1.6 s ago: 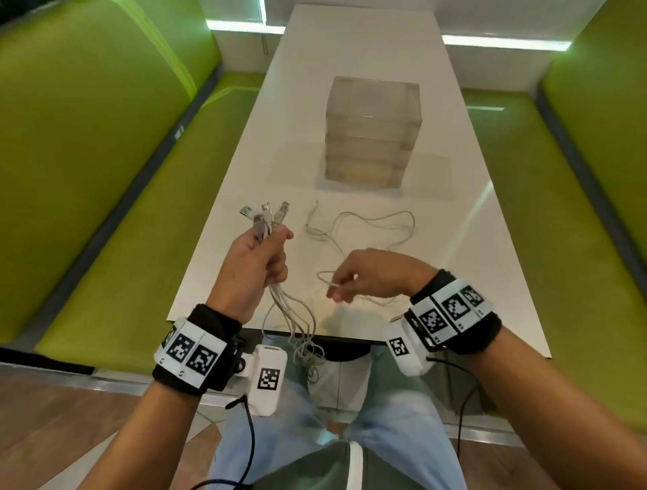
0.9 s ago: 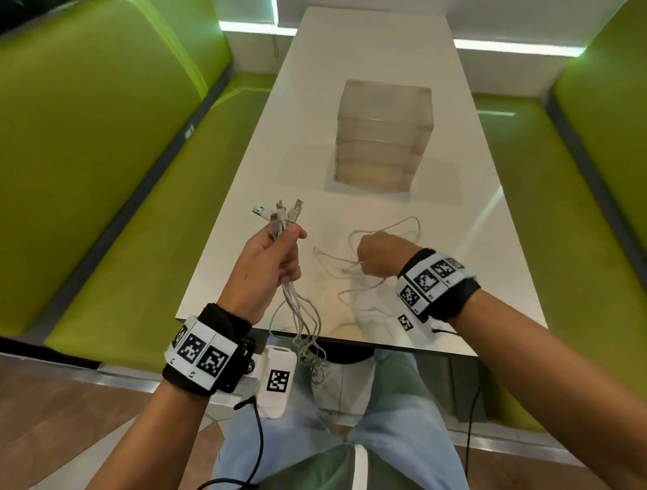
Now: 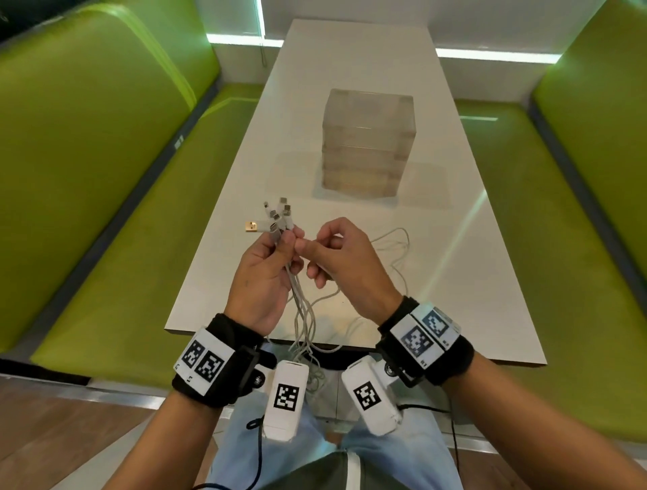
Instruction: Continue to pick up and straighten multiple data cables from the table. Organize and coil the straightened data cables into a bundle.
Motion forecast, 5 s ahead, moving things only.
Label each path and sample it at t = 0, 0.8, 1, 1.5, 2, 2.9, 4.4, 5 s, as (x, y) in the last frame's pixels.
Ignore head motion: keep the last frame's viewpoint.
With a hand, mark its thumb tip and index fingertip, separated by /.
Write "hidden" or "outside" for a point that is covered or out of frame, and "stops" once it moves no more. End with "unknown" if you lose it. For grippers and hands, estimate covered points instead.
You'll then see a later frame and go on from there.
bundle of white data cables: (295, 285) (301, 288) (268, 281) (302, 290) (224, 284) (287, 301) (307, 317) (268, 310)
single white data cable: (359, 265) (355, 273) (316, 236) (345, 267) (304, 244) (323, 299) (342, 338) hidden
left hand: (288, 230)/(302, 234) (324, 249)/(313, 260) (256, 219)/(256, 227) (318, 243)/(321, 268) (209, 221)/(211, 233) (303, 256)/(304, 273) (328, 293)/(322, 316) (264, 239)/(275, 260)
right hand: (297, 244)/(313, 240) (330, 213)/(325, 234) (329, 253)/(327, 269) (324, 251)/(334, 276) (359, 271)/(354, 282) (333, 296)/(341, 317) (327, 296)/(318, 251) (360, 349)/(332, 338)

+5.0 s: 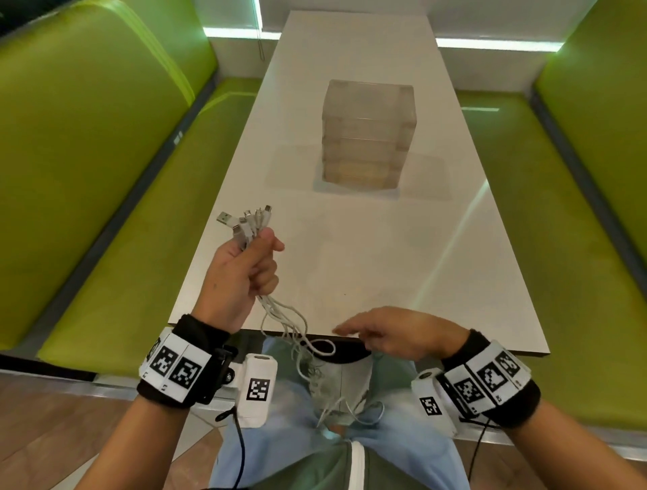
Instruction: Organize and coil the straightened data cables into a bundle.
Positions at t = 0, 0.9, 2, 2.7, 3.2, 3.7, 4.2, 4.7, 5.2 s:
bundle of white data cables: (271, 301) (315, 256) (323, 297) (305, 280) (328, 281) (320, 275) (312, 258) (318, 279) (333, 295)
left hand: (266, 231)/(277, 251) (321, 179)/(340, 179) (346, 233)/(350, 243) (327, 219)/(327, 224) (348, 234)/(347, 261) (332, 229)/(337, 260) (313, 203)/(324, 220) (307, 208)/(324, 216) (330, 214)/(336, 234)
right hand: (363, 340)/(334, 330) (295, 261)/(303, 282) (348, 226)/(346, 230) (339, 249)/(355, 254) (383, 227)/(381, 228) (361, 226)/(374, 246) (329, 237)/(349, 256) (301, 257)/(297, 263) (318, 276)/(316, 306)

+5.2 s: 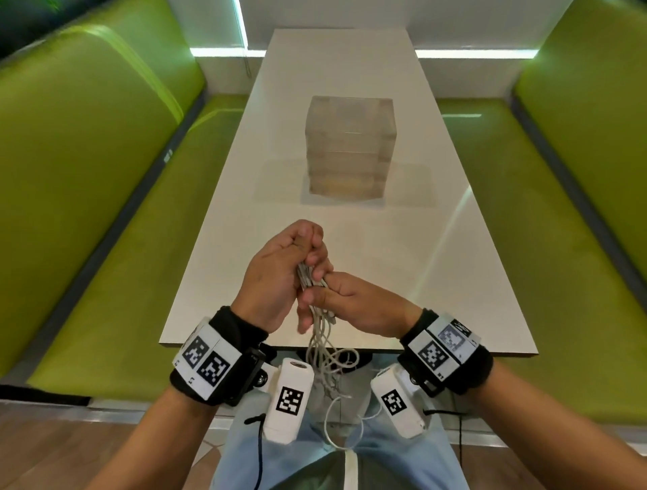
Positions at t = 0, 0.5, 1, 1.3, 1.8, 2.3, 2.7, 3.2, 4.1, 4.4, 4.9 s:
bundle of white data cables: (317, 308) (345, 238) (359, 208) (371, 216) (355, 280) (334, 303) (333, 301) (341, 314) (367, 231) (341, 225) (313, 265)
left hand: (311, 229)/(317, 249) (341, 256)/(346, 231) (352, 256)/(355, 284) (353, 270)/(333, 305) (340, 278)/(344, 324) (347, 273)/(338, 320) (342, 275)/(327, 318) (350, 288)/(339, 332) (329, 270)/(336, 298) (299, 229)/(324, 246) (302, 220)/(328, 223)
right hand: (303, 290)/(302, 320) (336, 204)/(327, 235) (348, 180)/(345, 209) (355, 196)/(357, 222) (358, 278)/(378, 294) (343, 306)/(343, 307) (334, 312)/(332, 295) (339, 317)/(338, 327) (388, 237)/(404, 240) (354, 239)/(375, 249) (310, 259)/(321, 274)

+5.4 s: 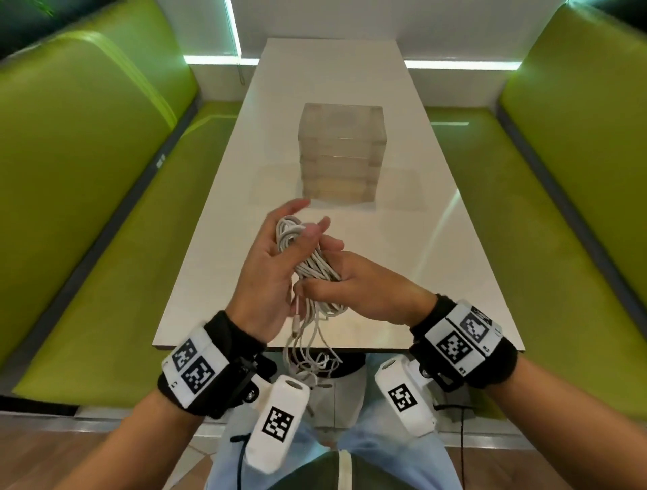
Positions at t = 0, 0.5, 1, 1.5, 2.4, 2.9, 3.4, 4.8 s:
bundle of white data cables: (311, 268) (307, 271) (324, 271) (360, 204) (383, 178) (407, 114) (377, 234) (389, 197)
left hand: (315, 223)/(314, 205) (304, 212)/(313, 226) (313, 227)/(325, 223) (344, 266)/(344, 303) (334, 275)/(337, 310) (346, 284)/(352, 300) (317, 300)/(303, 323) (343, 277)/(346, 310)
right hand: (298, 285)/(295, 287) (294, 305)/(292, 302) (302, 283)/(314, 306) (337, 199)/(340, 212) (361, 170)/(358, 193) (388, 100)/(381, 128) (368, 259)/(386, 265) (374, 212)/(377, 227)

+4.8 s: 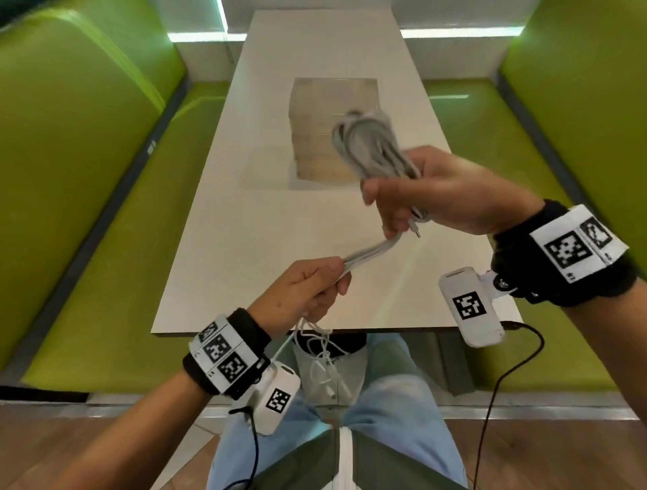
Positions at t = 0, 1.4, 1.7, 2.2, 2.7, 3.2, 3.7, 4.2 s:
bundle of white data cables: (382, 172) (340, 298) (343, 288) (380, 166) (313, 234) (314, 246) (307, 256) (311, 280)
left hand: (338, 258)/(341, 291) (351, 304)/(330, 324) (340, 256)/(351, 314) (327, 260)/(326, 295) (304, 240)/(332, 236) (273, 230)/(345, 235) (316, 240)/(297, 193) (339, 235)/(318, 249)
right hand: (366, 188)/(370, 204) (342, 317)/(355, 312) (344, 303)/(353, 308) (378, 186)/(399, 199) (300, 238)/(318, 254) (305, 255)/(317, 253) (298, 276)/(305, 284) (304, 284)/(287, 308)

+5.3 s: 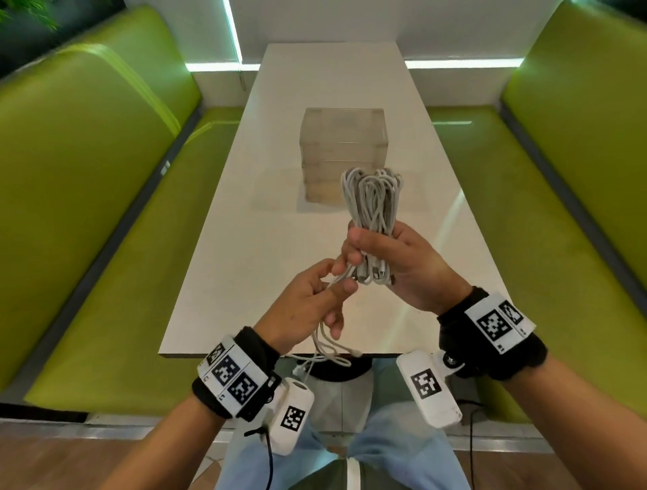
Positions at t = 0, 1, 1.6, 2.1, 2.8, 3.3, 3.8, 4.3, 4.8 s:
bundle of white data cables: (371, 224) (358, 270) (355, 298) (345, 315) (372, 204) (326, 241) (314, 260) (316, 274) (341, 245)
left hand: (354, 281)/(357, 277) (352, 287)/(360, 314) (299, 236)/(359, 296) (364, 313)/(365, 337) (335, 260)/(347, 284) (287, 223)/(315, 219) (336, 242)/(312, 232) (329, 242)/(317, 242) (365, 302)/(358, 269)
right hand: (350, 233)/(353, 253) (361, 297)/(364, 298) (377, 317)/(378, 316) (354, 339)/(362, 336) (362, 233)/(386, 243) (312, 257)/(322, 267) (306, 290)/(304, 282) (304, 300)/(315, 309) (318, 266)/(332, 272)

